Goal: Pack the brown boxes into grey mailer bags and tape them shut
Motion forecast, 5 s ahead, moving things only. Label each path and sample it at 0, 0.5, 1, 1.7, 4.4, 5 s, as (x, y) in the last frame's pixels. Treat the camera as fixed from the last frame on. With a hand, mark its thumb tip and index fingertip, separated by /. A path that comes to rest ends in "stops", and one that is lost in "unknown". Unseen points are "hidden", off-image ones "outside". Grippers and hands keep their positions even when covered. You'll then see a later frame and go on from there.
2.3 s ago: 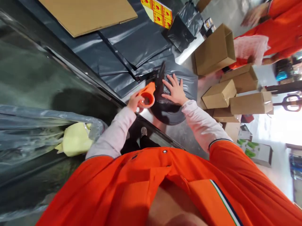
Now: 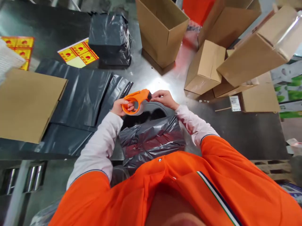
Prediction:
orange tape dispenser: (136, 102) (114, 132) (93, 162) (159, 148) (107, 108) (121, 105)
grey wrapped parcel: (151, 139) (151, 139) (142, 132) (129, 126) (160, 134) (160, 134)
right hand: (150, 99)/(154, 99) (184, 137)/(178, 127) (174, 154)/(161, 137) (124, 140)/(116, 113) (142, 99)/(149, 101) (133, 101)/(138, 100)

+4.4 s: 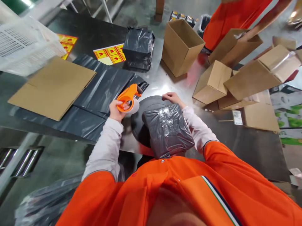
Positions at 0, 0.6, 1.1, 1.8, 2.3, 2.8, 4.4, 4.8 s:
orange tape dispenser: (129, 99) (138, 100) (134, 135) (102, 171) (164, 134) (158, 129) (163, 128) (163, 128)
grey wrapped parcel: (168, 130) (168, 130) (171, 130) (142, 120) (151, 103) (150, 99) (164, 77) (163, 73)
left hand: (121, 101)/(126, 97) (134, 98)/(139, 96) (127, 135)/(130, 126) (98, 179)/(105, 165) (161, 143)/(158, 130) (154, 134)/(154, 124) (155, 83)/(152, 77) (155, 86)/(152, 73)
right hand: (159, 96)/(163, 99) (150, 98)/(153, 97) (178, 118)/(179, 117) (140, 136)/(141, 112) (132, 86)/(140, 88) (156, 113)/(150, 89) (170, 77)/(172, 74) (164, 87)/(172, 82)

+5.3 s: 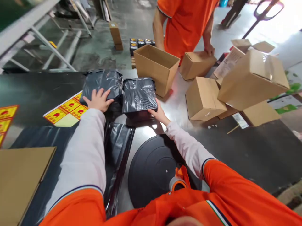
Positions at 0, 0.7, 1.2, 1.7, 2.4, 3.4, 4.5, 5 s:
orange tape dispenser: (179, 181) (179, 181) (179, 181) (179, 181) (165, 187) outside (157, 121) (179, 124)
taped brown cardboard box: (252, 80) (253, 79) (279, 83) (226, 144) (183, 159) (179, 153) (169, 147) (168, 151)
left hand: (113, 98)/(109, 91) (169, 122)/(167, 110) (255, 87)/(232, 80) (243, 184)/(216, 161) (176, 197)/(166, 185) (127, 219)/(114, 208) (163, 133)/(159, 130) unknown
right hand: (145, 108)/(153, 98) (277, 73)/(274, 76) (271, 114)/(266, 98) (265, 185)/(241, 155) (217, 171)/(202, 149) (184, 181)/(175, 154) (175, 179)/(164, 157) (177, 172)/(165, 164)

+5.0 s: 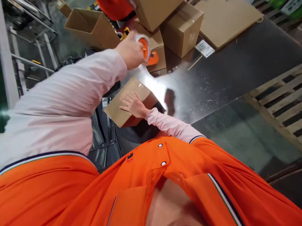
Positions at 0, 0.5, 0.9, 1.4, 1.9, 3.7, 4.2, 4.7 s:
orange tape dispenser: (92, 74) (98, 67) (125, 139) (121, 144) stops
taped brown cardboard box: (131, 103) (132, 102) (129, 104) (130, 103) (108, 127) (98, 145) stops
grey mailer bag: hidden hidden hidden hidden hidden (83, 130) (23, 166) outside
right hand: (129, 111)/(120, 109) (135, 117)/(121, 109) (126, 86)/(123, 74) (141, 80)/(143, 88) (133, 85)/(135, 90) (101, 134)/(95, 132) (65, 149)/(38, 151) (40, 172)/(37, 172)

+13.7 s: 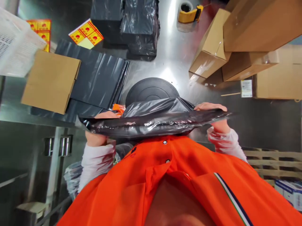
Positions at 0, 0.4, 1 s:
grey mailer bag: (153, 119) (155, 117) (160, 117)
left hand: (109, 119)/(111, 121) (124, 107)/(121, 109) (137, 118)/(129, 109)
right hand: (204, 114)/(197, 112) (183, 94)/(186, 104) (188, 93)/(189, 104)

